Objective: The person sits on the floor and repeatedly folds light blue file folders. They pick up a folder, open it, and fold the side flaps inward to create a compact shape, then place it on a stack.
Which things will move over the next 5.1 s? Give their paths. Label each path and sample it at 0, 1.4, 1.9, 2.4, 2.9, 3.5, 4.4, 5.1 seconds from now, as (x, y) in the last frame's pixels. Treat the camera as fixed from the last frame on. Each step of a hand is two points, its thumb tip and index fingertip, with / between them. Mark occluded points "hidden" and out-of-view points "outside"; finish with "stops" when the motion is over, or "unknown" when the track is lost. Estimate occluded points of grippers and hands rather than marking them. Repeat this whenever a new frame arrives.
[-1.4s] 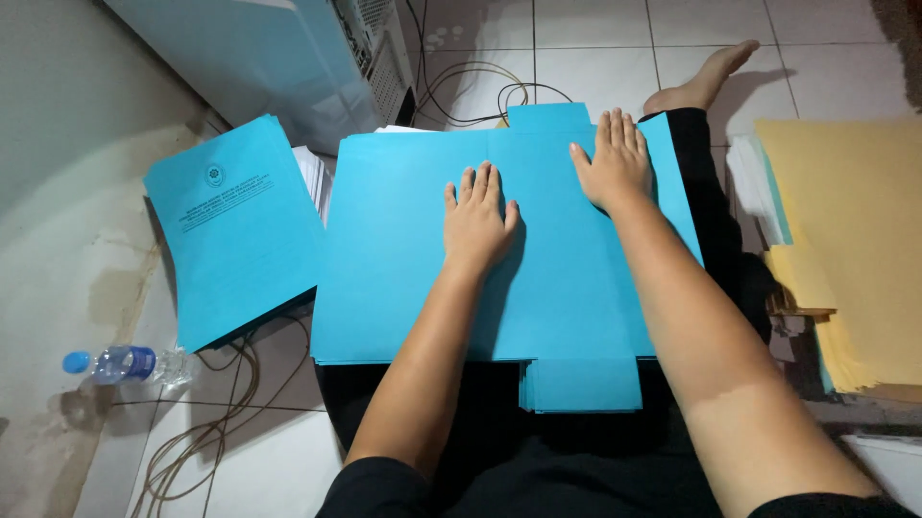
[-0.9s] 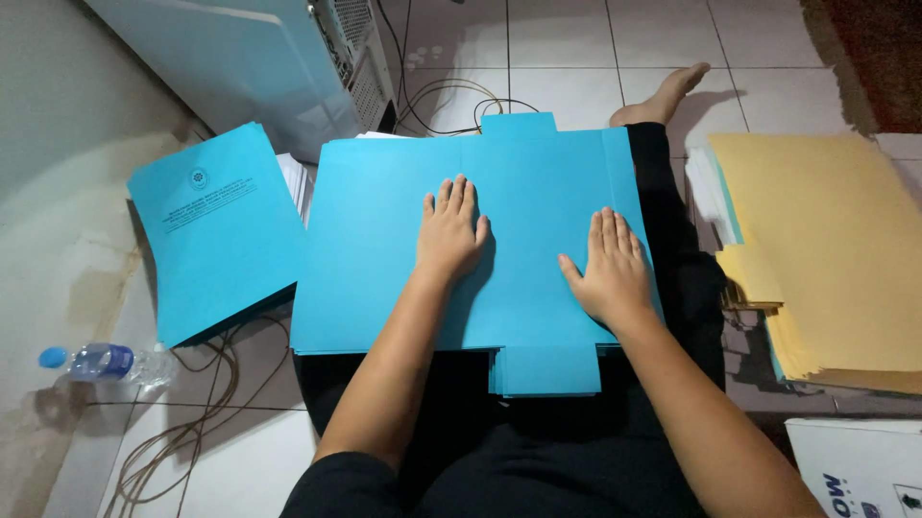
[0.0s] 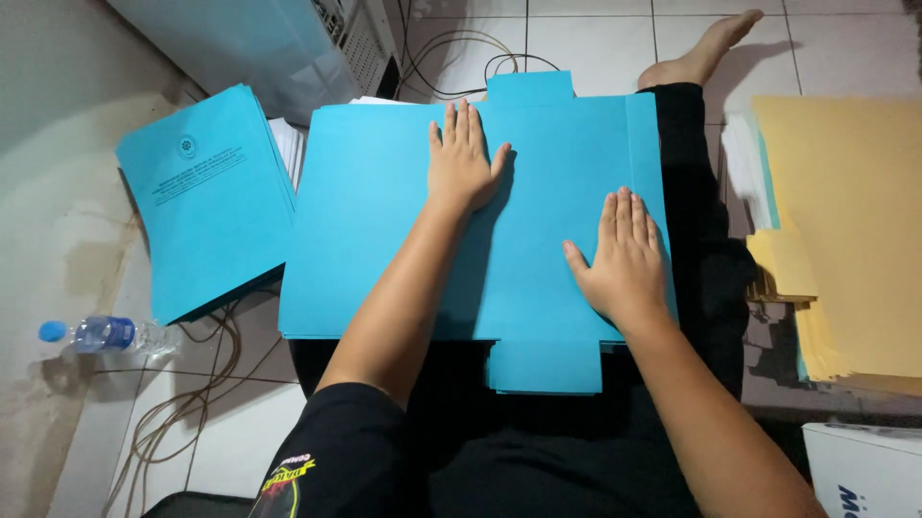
light blue file folder: (206, 201) (206, 201) (206, 201) (191, 201) (188, 209) (464, 214) (542, 219) (542, 219)
left hand: (508, 145)/(471, 106) (271, 255)/(268, 271) (269, 269)/(256, 261) (234, 255)/(235, 253) (218, 288)/(225, 261) (535, 348)/(548, 321) (464, 239)/(458, 195) (466, 238)/(461, 198)
right hand: (568, 243)/(614, 194) (350, 260)/(344, 244) (353, 266)/(343, 245) (353, 266)/(344, 245) (353, 265)/(344, 244) (532, 249)/(524, 224) (613, 259)/(637, 216) (593, 260)/(631, 218)

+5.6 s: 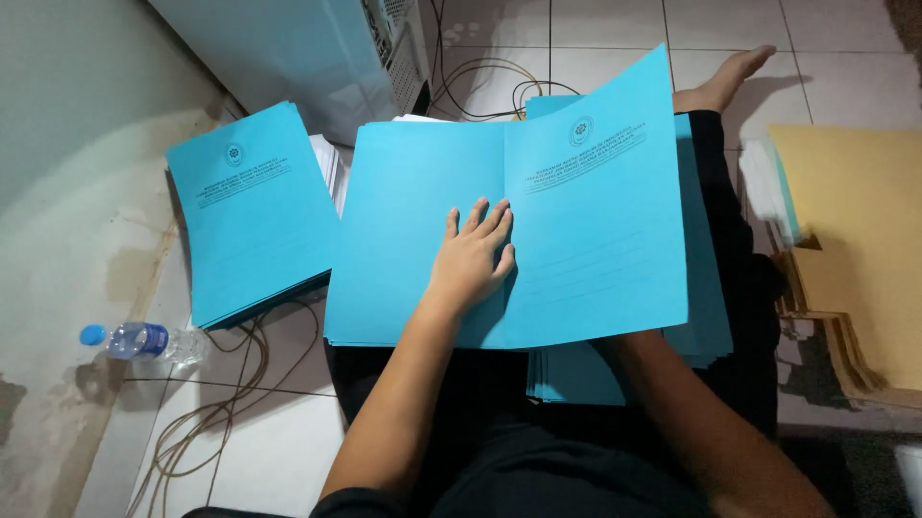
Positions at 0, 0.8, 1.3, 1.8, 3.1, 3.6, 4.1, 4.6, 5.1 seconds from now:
light blue file folder: (594, 223) (510, 238) (518, 233) (513, 235) (526, 237) stops
left hand: (509, 247)/(513, 213) (425, 441)/(485, 269) (479, 212)/(484, 176) (465, 208)/(466, 175) (526, 149)/(509, 121) (530, 214)/(517, 181) (538, 218)/(516, 184) stops
right hand: (614, 240)/(616, 220) (512, 308)/(498, 271) (513, 304)/(504, 259) (472, 163)/(489, 129) (573, 257)/(587, 216) (585, 248)/(608, 212) (635, 258)/(664, 212) (626, 229)/(654, 188) (633, 226)/(655, 183)

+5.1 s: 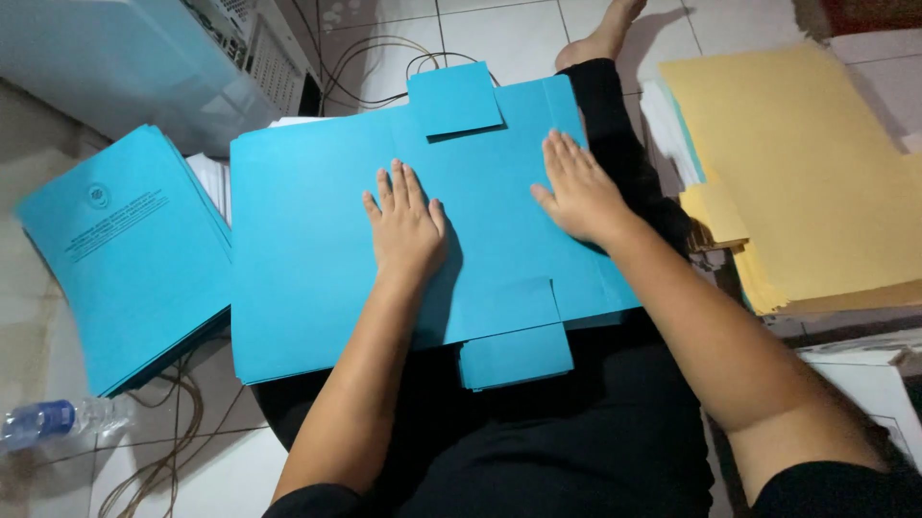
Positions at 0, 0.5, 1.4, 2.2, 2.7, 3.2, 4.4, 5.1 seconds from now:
light blue file folder: (425, 227) (425, 229) (431, 223) (424, 225) (424, 227) (441, 210) (424, 230) (431, 236)
left hand: (437, 204)/(407, 172) (434, 202)/(406, 167) (437, 204)/(406, 170) (435, 202)/(406, 168) (452, 208)/(418, 169) (438, 197)/(421, 162) (389, 109)/(378, 130) (380, 105)/(382, 131)
right hand: (532, 192)/(548, 145) (503, 148)/(525, 101) (498, 375)/(469, 280) (459, 346)/(444, 296) (473, 323)/(474, 257) (482, 315)/(485, 244) (488, 312)/(484, 248) (409, 126)/(419, 103)

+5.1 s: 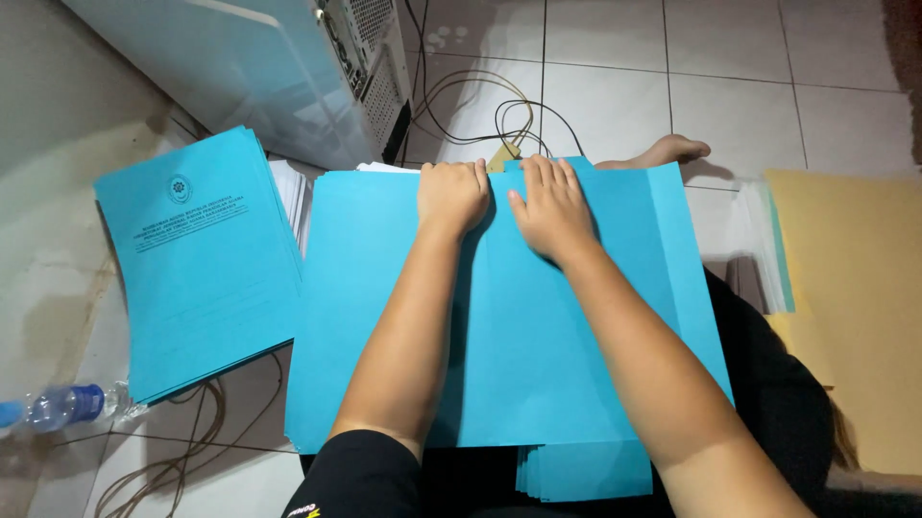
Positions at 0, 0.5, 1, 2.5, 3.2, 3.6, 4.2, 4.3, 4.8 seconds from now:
light blue file folder: (501, 305) (504, 308) (517, 311) (491, 351) (466, 358) stops
left hand: (482, 163)/(473, 184) (482, 161)/(474, 183) (562, 166)/(545, 166) (303, 317)/(308, 302) (286, 344)/(269, 311) (270, 344)/(252, 321) (283, 317)/(254, 291) (281, 317)/(256, 290) (279, 331)/(260, 293)
right hand: (508, 194)/(522, 170) (591, 218)/(617, 182) (584, 225)/(616, 186) (435, 299)/(445, 241) stops

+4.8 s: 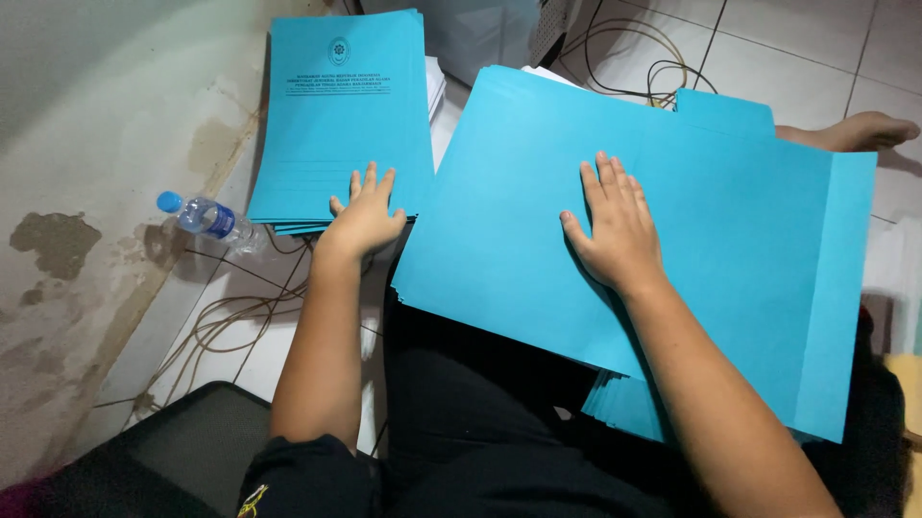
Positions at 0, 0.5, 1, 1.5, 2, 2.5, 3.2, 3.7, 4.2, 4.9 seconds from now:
light blue file folder: (637, 245) (638, 243) (640, 242) (568, 198) (568, 198) (568, 198) (568, 198) (568, 198) hidden hidden
light blue file folder: (343, 118) (343, 118) (344, 117) (617, 189) (732, 265) (718, 263) (738, 262) (625, 238) (628, 246) (638, 247)
left hand: (399, 212)/(390, 175) (388, 227)/(386, 179) (375, 200)/(384, 192) (699, 390)/(715, 373) (619, 244)/(633, 201) (621, 275)/(635, 203) (617, 268)/(630, 209) (575, 213)/(594, 189) (464, 210)/(467, 213) (669, 207)/(676, 168)
right hand: (561, 215)/(583, 169) (561, 215)/(583, 168) (563, 215)/(585, 169) (693, 278)/(668, 237) (804, 347)/(841, 298) (793, 341)/(835, 300) outside/(849, 261) (626, 286)/(608, 245) (585, 320)/(599, 266) (620, 309)/(638, 267)

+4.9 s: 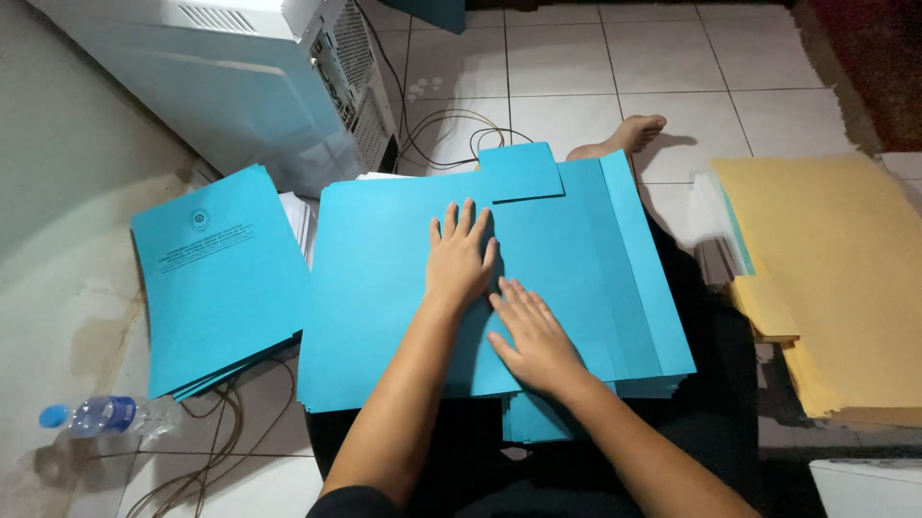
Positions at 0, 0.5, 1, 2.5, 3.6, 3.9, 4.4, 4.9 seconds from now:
right hand: (490, 336)/(491, 296) (592, 333)/(614, 292) (573, 241)/(586, 201) (589, 246)/(593, 207) (517, 421)/(500, 349) (550, 377)/(539, 333) (535, 373)/(548, 322) (505, 243)/(522, 201)

